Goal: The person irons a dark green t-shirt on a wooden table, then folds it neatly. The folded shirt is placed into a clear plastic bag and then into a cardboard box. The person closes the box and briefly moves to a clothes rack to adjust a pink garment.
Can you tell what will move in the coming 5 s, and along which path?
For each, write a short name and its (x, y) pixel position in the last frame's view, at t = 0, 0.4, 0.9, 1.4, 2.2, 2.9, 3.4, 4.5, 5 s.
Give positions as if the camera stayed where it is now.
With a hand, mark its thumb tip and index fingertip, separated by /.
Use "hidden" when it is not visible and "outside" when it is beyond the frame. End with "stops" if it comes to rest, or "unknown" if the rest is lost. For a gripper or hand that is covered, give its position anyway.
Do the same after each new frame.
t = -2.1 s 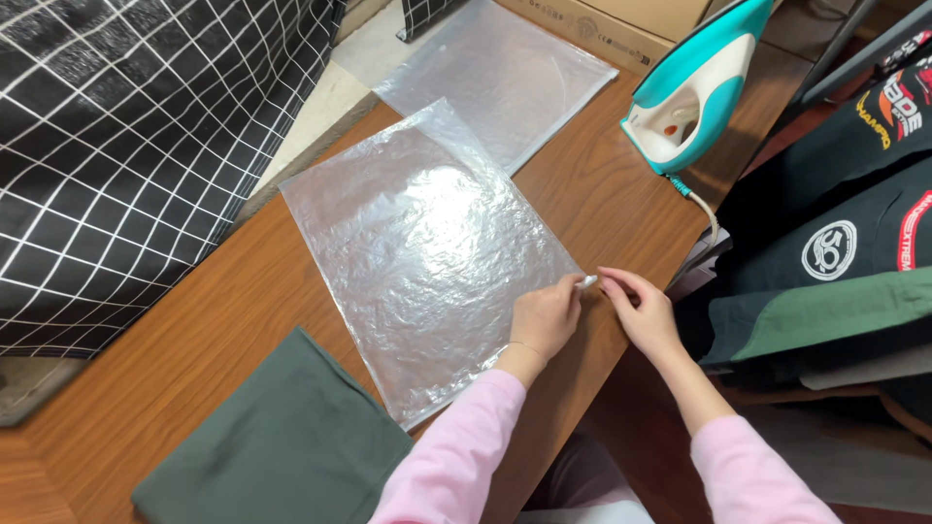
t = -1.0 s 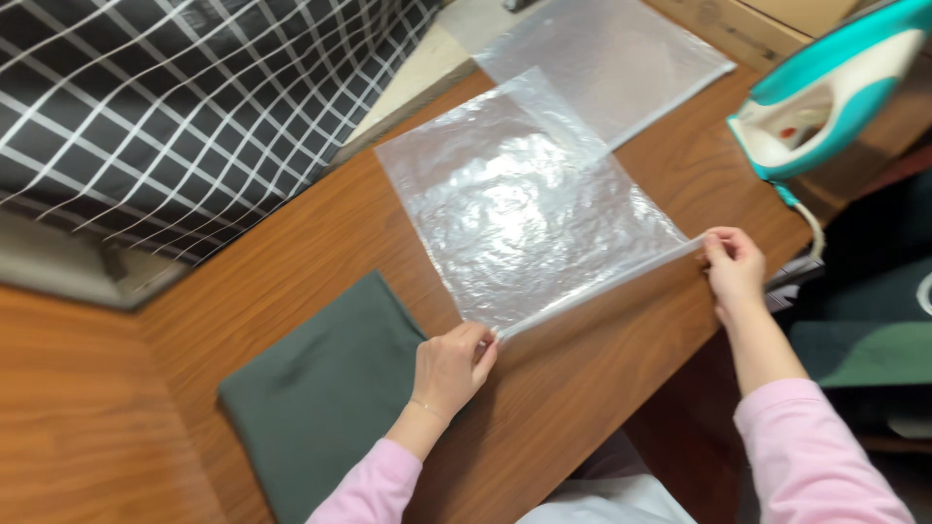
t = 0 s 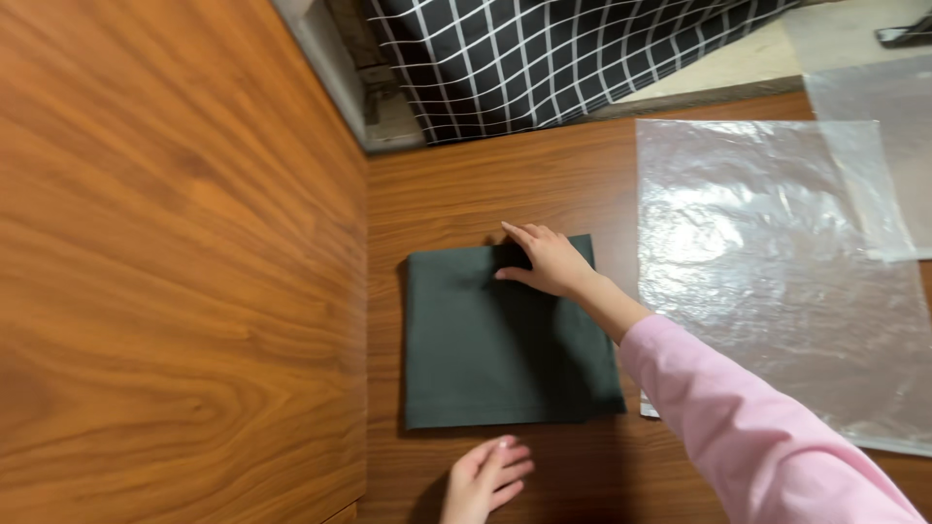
clear plastic zip bag: (772, 277) (772, 277) (772, 277) (788, 279) (783, 273) (795, 256) (733, 262) (729, 234) (663, 245)
folded dark green t-shirt: (507, 335) (538, 388) (772, 482) (793, 508) outside (791, 520) (771, 502) (717, 370) (697, 388)
left hand: (503, 444)/(515, 437) (464, 383)/(436, 377) (684, 417)/(652, 372) (681, 423)/(682, 387) (678, 396)/(678, 396) (714, 372)/(706, 369) (715, 397)/(741, 368) (600, 332)/(611, 313) (572, 376)/(568, 356)
right hand: (497, 276)/(504, 222) (549, 333)/(545, 309) (827, 491)/(816, 452) outside/(873, 497) outside outside/(858, 515) (829, 475)/(814, 446) (777, 363)/(763, 357) (772, 421)/(751, 382)

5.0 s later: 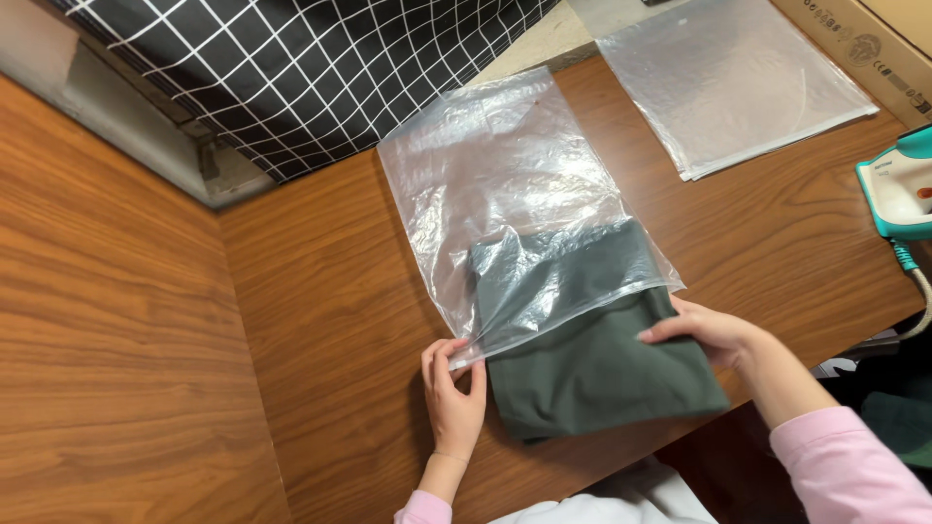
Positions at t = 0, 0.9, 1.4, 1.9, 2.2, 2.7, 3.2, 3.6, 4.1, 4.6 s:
clear plastic zip bag: (517, 215) (516, 218) (511, 238) (513, 241) (511, 236) (512, 236) (517, 248) (504, 257) (489, 283) (488, 290)
folded dark green t-shirt: (582, 332) (545, 275) (498, 192) (498, 174) (501, 173) (501, 173) (501, 173) (493, 187) (488, 213) (487, 215)
left hand: (477, 361)/(467, 344) (482, 368)/(471, 352) (488, 401)/(472, 387) (501, 408)/(473, 398) (465, 393)/(466, 395) (459, 389)/(466, 414) (470, 393)/(468, 422) (440, 401)/(429, 437) (400, 436)/(388, 467) (392, 377)/(354, 343)
right hand: (646, 338)/(627, 311) (583, 321)/(569, 315) (526, 215)/(522, 232) (555, 211)/(548, 208) (613, 318)/(604, 293) (464, 395)/(484, 412) (476, 397)/(498, 421) (596, 348)/(613, 363) (657, 365)/(680, 389) (618, 300)/(631, 263)

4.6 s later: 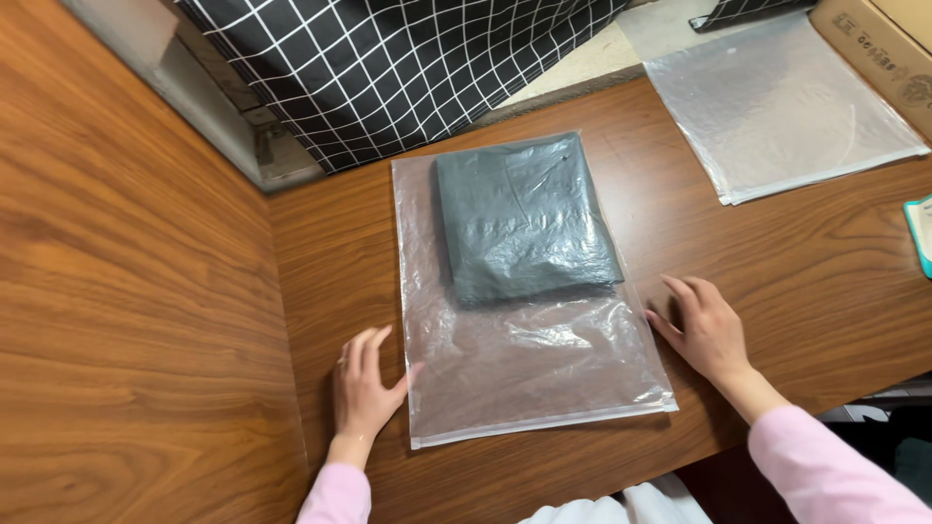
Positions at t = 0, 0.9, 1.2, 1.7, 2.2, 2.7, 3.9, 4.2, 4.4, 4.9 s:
clear plastic zip bag: (521, 291) (532, 357) (534, 361) (539, 354) (528, 354) (527, 323) (442, 352) (442, 372) stops
folded dark green t-shirt: (524, 218) (550, 332) (551, 346) (548, 343) (550, 349) (549, 317) (456, 344) (456, 360) stops
left hand: (419, 366)/(387, 328) (440, 431)/(456, 447) (429, 422)/(424, 444) (524, 386)/(508, 339) (494, 377)/(489, 349) (422, 328)/(417, 312) (344, 416)/(349, 393) (380, 468)/(371, 442) outside outside
right hand: (649, 314)/(667, 278) (676, 400)/(670, 420) (653, 387)/(676, 354) (555, 379)/(550, 332) (599, 351)/(612, 307) (617, 284)/(632, 270) (558, 330)/(548, 317) (551, 360)/(539, 351) (545, 448)/(529, 433) outside

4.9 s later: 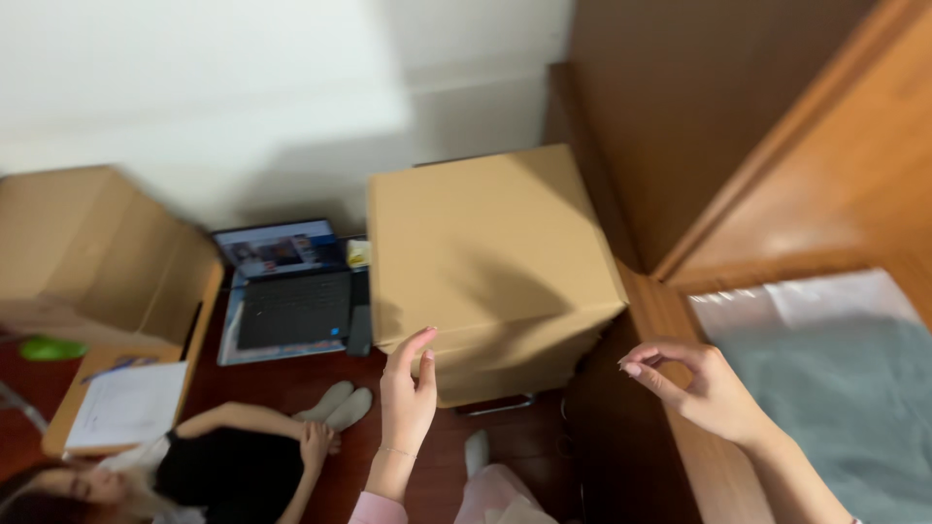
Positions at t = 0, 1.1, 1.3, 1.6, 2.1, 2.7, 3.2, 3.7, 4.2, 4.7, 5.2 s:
brown cardboard mailer box: hidden (474, 179) (474, 179) (474, 179) (471, 179) (419, 134) (320, 41) (282, 44) (451, 267) (727, 523) outside
left hand: (426, 354)/(436, 334) (369, 198)/(376, 196) (400, 214)/(402, 221) (426, 222)/(429, 242) (429, 208)/(425, 237) (386, 164)/(381, 186) (298, 119)/(258, 117) (204, 164)/(226, 157) (301, 314)/(333, 306) (525, 410)/(542, 421) outside
right hand: (630, 371)/(626, 373) (532, 121)/(534, 127) (540, 141)/(548, 148) (554, 156)/(559, 163) (552, 153)/(558, 160) (524, 137)/(528, 142) (526, 116)/(526, 120) (517, 142)/(536, 116) (637, 418)/(636, 374) outside outside

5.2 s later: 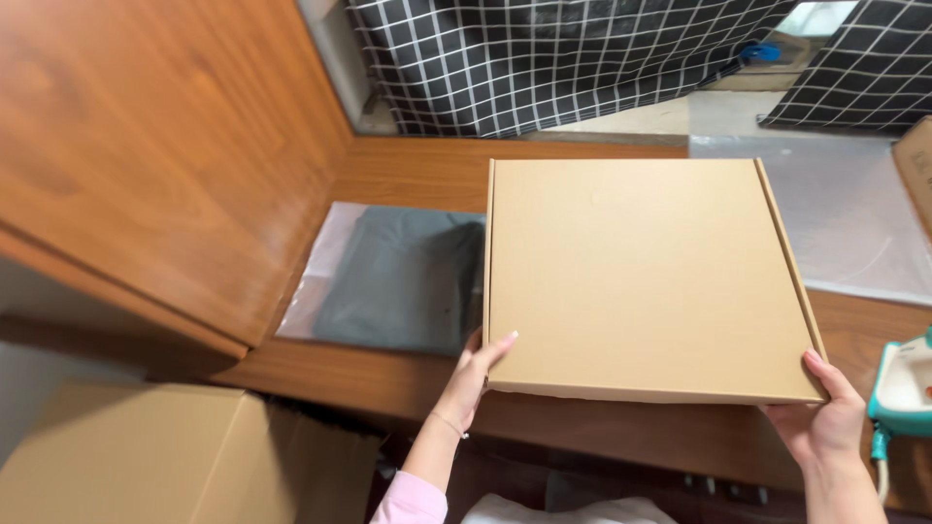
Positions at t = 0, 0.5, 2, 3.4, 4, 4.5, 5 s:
clear plastic zip bag: (390, 279) (390, 279) (390, 279) (405, 202) (640, 222) (666, 104) (666, 104)
folded dark green t-shirt: (403, 281) (403, 281) (403, 281) (411, 197) (654, 221) (673, 107) (673, 107)
brown cardboard mailer box: (641, 277) (644, 270) (663, 287) (646, 250) (646, 250) (655, 241) (601, 241)
left hand: (513, 338)/(500, 321) (545, 324)/(500, 336) (436, 226)/(442, 219) (333, 213)/(335, 232) (553, 248)/(538, 256) (531, 82)/(504, 70) (453, 84)/(452, 102)
right hand: (807, 355)/(787, 335) (800, 332)/(782, 318) (833, 355)/(863, 357) (557, 223)/(547, 231) (765, 250)/(766, 259) (776, 290)/(778, 282) (727, 268)/(726, 257)

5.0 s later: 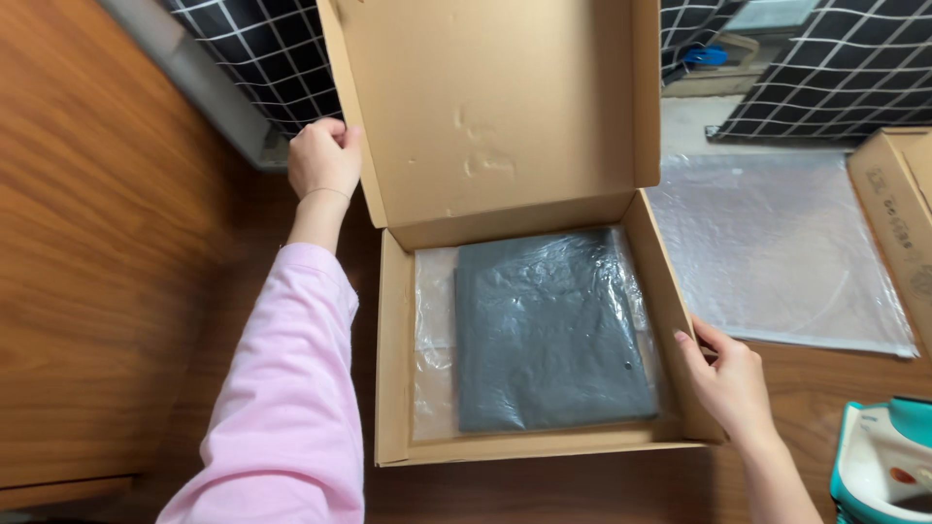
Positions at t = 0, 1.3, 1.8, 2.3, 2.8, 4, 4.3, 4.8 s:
brown cardboard mailer box: (536, 332) (478, 326) (485, 312) (492, 343) (462, 349) (423, 350) (416, 356) (256, 501)
left hand: (348, 133)/(349, 156) (310, 450)/(327, 429) (325, 442)/(332, 418) (175, 449)/(230, 353) (187, 404)/(205, 339) (229, 498)/(301, 447) (295, 502)/(290, 455) outside
right hand: (683, 338)/(681, 318) (652, 405)/(655, 373) (696, 374)/(646, 366) (847, 297)/(785, 207) (844, 250)/(720, 195) (638, 335)/(582, 320) (586, 356)/(578, 347) (515, 408)/(487, 397)

